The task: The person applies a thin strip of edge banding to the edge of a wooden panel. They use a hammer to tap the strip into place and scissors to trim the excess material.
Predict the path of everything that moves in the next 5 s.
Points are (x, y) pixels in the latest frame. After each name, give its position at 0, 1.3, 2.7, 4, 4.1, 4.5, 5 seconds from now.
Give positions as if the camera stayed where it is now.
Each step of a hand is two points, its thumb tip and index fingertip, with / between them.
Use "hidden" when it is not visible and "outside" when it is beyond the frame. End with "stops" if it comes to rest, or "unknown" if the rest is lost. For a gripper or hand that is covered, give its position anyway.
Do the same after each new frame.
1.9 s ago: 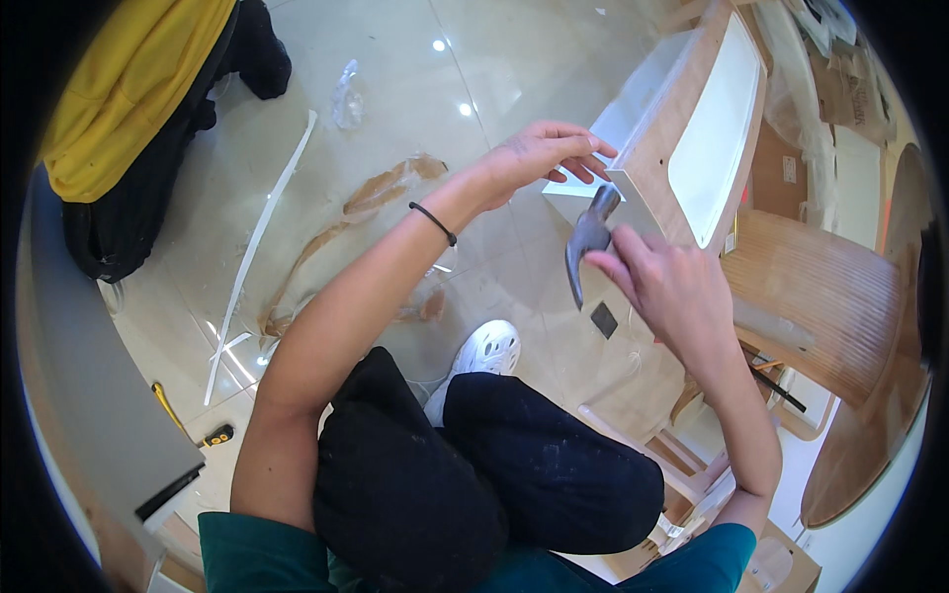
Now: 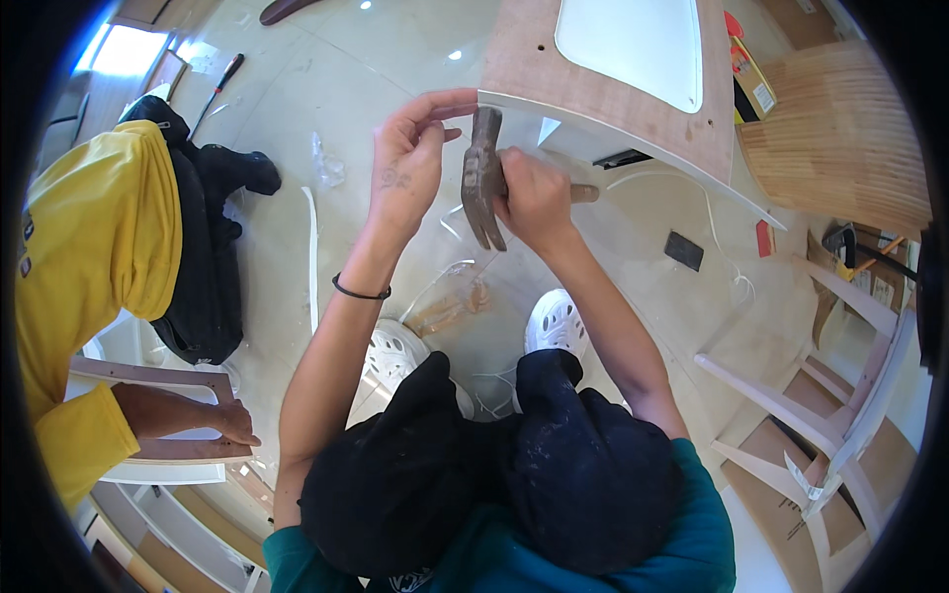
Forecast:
claw hammer with wooden handle: (489, 181) (501, 174) (557, 256) (605, 262) (609, 260) (620, 262) (615, 268)
left hand: (435, 122)/(476, 100) (452, 110)/(477, 84) (533, 147)/(521, 81) (526, 152)/(502, 89) (526, 152)/(502, 90) (526, 145)/(497, 87) (531, 140)/(502, 82)
right hand: (476, 189)/(496, 167) (491, 184)/(509, 161) (557, 271)/(560, 243) (598, 271)/(623, 241) (602, 266)/(624, 241) (605, 268)/(629, 242) (604, 289)/(626, 252)

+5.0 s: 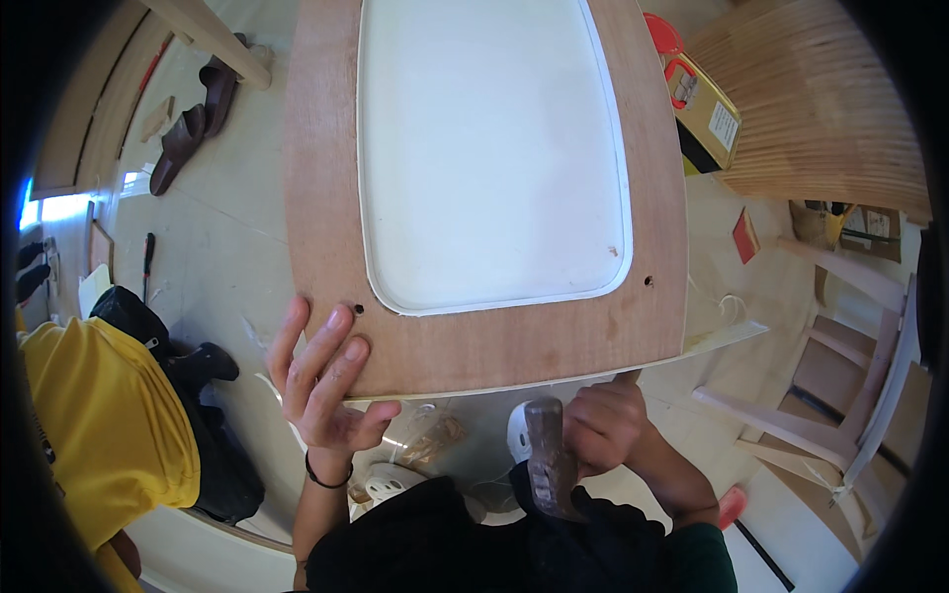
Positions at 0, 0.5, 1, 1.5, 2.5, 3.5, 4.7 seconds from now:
claw hammer with wooden handle: (552, 452) (582, 431) (578, 445) (566, 442) (591, 425) (602, 425) (629, 422)
left hand: (408, 409)/(354, 340) (511, 380)/(525, 290) (529, 391)/(530, 290) (514, 385)/(533, 290) (559, 384)/(536, 297) (554, 381)/(529, 295) (547, 381)/(525, 288)
right hand: (542, 479)/(564, 428) (563, 443)/(590, 398) (567, 472)/(587, 419) (554, 472)/(571, 413) (577, 425)/(598, 392) (589, 435)/(598, 402) (613, 412)/(619, 398)

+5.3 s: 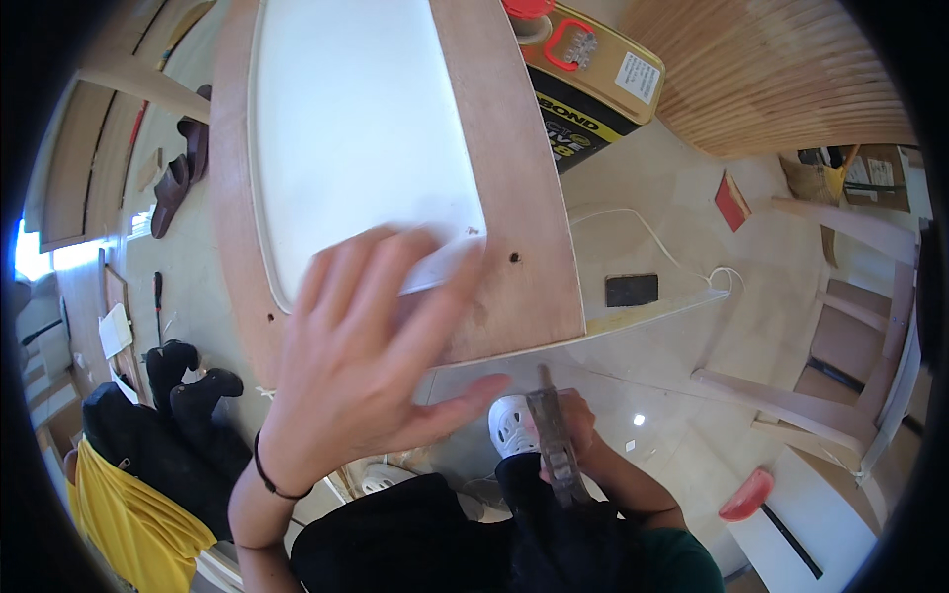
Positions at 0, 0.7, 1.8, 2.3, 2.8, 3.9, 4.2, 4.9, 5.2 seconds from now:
claw hammer with wooden handle: (553, 433) (598, 411) (561, 372) (549, 384) (549, 411) (412, 443) (383, 442) (393, 438) (485, 382)
left hand: (485, 375)/(476, 268) (545, 331)/(570, 293) (499, 333)/(573, 286) (485, 338)/(576, 289) (358, 378)/(352, 290) (298, 382)/(294, 313) (293, 343)/(301, 304) (290, 333)/(302, 300) (279, 399)/(303, 387)
right hand: (523, 449)/(540, 434) (569, 405)/(561, 389) (532, 376)/(511, 368) (500, 379)/(493, 365) (512, 407)/(524, 407) (394, 421)/(398, 417) (367, 421)/(379, 423) (383, 416)/(382, 414) (442, 398)/(438, 376)

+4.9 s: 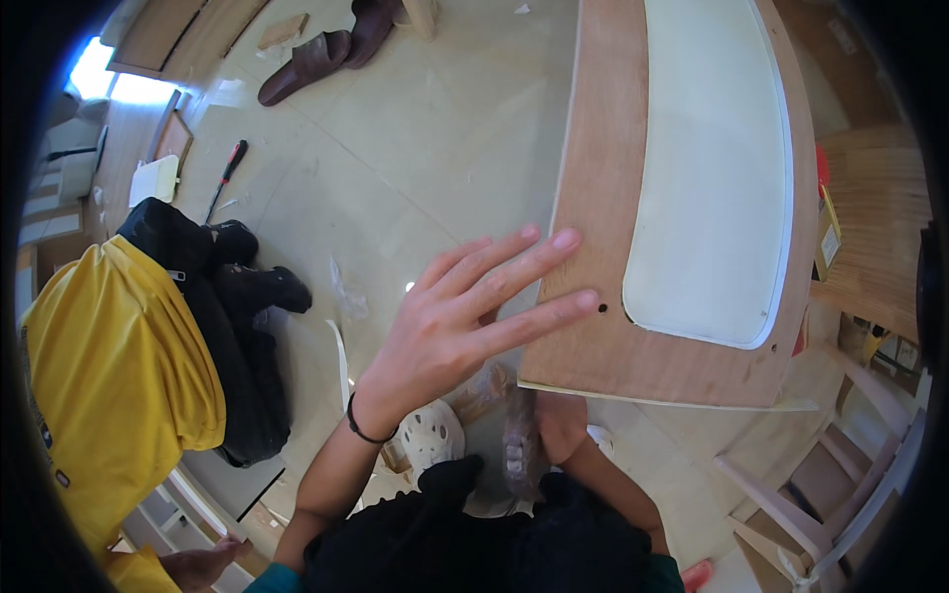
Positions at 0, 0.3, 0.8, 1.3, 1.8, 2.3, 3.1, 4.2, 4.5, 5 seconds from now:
claw hammer with wooden handle: (520, 442) (586, 406) (627, 420) (579, 404) (580, 396) (594, 397) (549, 474) (631, 413) (623, 401) (581, 391)
left hand: (505, 309)/(577, 291) (483, 387)/(506, 378) (529, 376)/(540, 374) (535, 388)/(541, 362) (554, 380)/(565, 327) (559, 389)/(589, 340) (515, 420)/(574, 345) (587, 413)/(571, 329) (586, 397)/(572, 329) (595, 383)/(610, 323)
right hand: (521, 418)/(524, 416) (538, 406)/(546, 385) (577, 382)/(588, 365) (587, 399)/(598, 391) (567, 401)/(579, 374) (559, 392)/(575, 370) (521, 459)/(553, 451) (549, 386)/(554, 364) (561, 382)/(569, 362) (619, 391)/(636, 332)

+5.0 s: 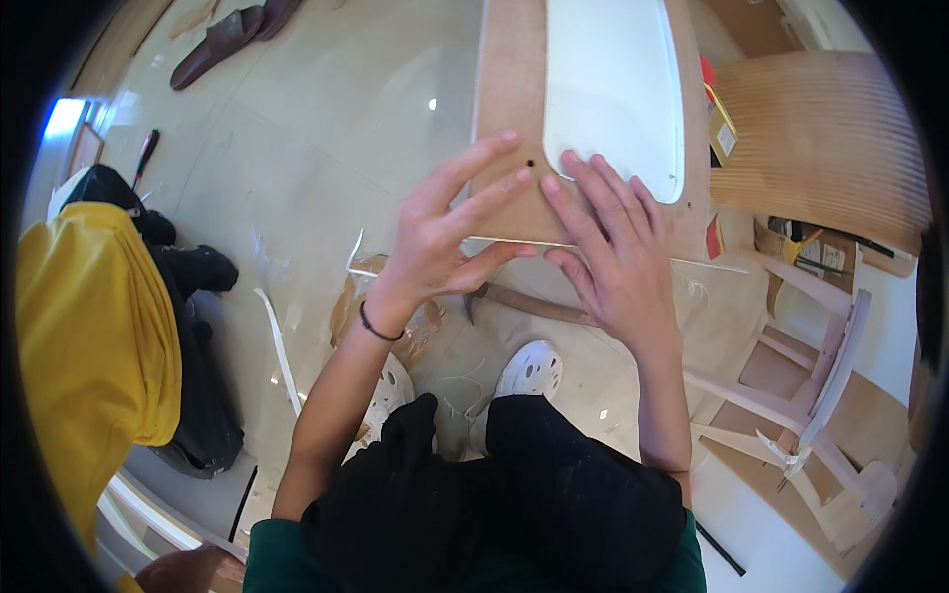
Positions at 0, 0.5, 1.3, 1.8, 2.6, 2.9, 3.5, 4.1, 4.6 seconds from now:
left hand: (533, 249)/(536, 172) (531, 241)/(534, 179) (319, 220)/(304, 184) (350, 380)/(345, 371) (336, 518)/(334, 520) (350, 475)/(343, 480) (377, 510)/(379, 511) (329, 525)/(326, 526) (322, 528)/(320, 532)
right hand: (557, 257)/(559, 186) (539, 241)/(548, 173) (551, 243)/(574, 180) (592, 227)/(621, 165) (608, 197)/(633, 151) (599, 192)/(625, 146) (588, 172)/(619, 126) (601, 182)/(633, 138) (583, 206)/(627, 153)

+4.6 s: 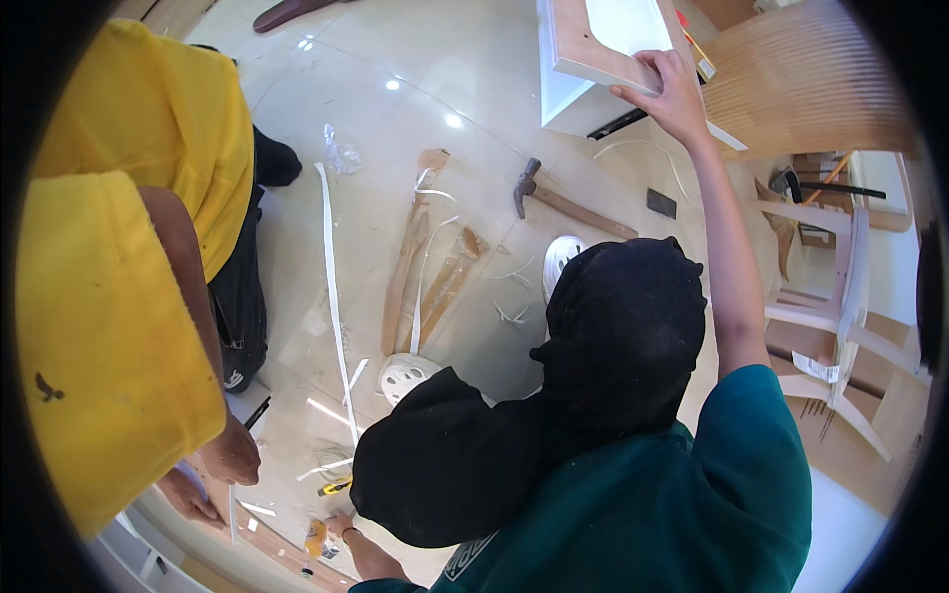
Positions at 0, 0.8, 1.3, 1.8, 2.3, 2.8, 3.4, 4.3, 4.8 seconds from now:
yellow-handled scissors: hidden hidden (439, 211) (671, 181) (643, 226) (635, 185) (652, 149) stops
left hand: (334, 512)/(330, 517) (342, 499)/(339, 498) (416, 241)/(405, 222) (657, 174)/(656, 165) (683, 131)/(697, 86) (670, 136)/(684, 113) (693, 146)/(674, 123) (691, 156)/(674, 125) (692, 157)/(673, 125)
right hand: (615, 89)/(639, 59) (607, 88)/(630, 56) (581, 269)/(534, 222) (655, 179)/(648, 160) (639, 237)/(635, 203) (617, 193)/(626, 173) (627, 143)/(648, 128) stops

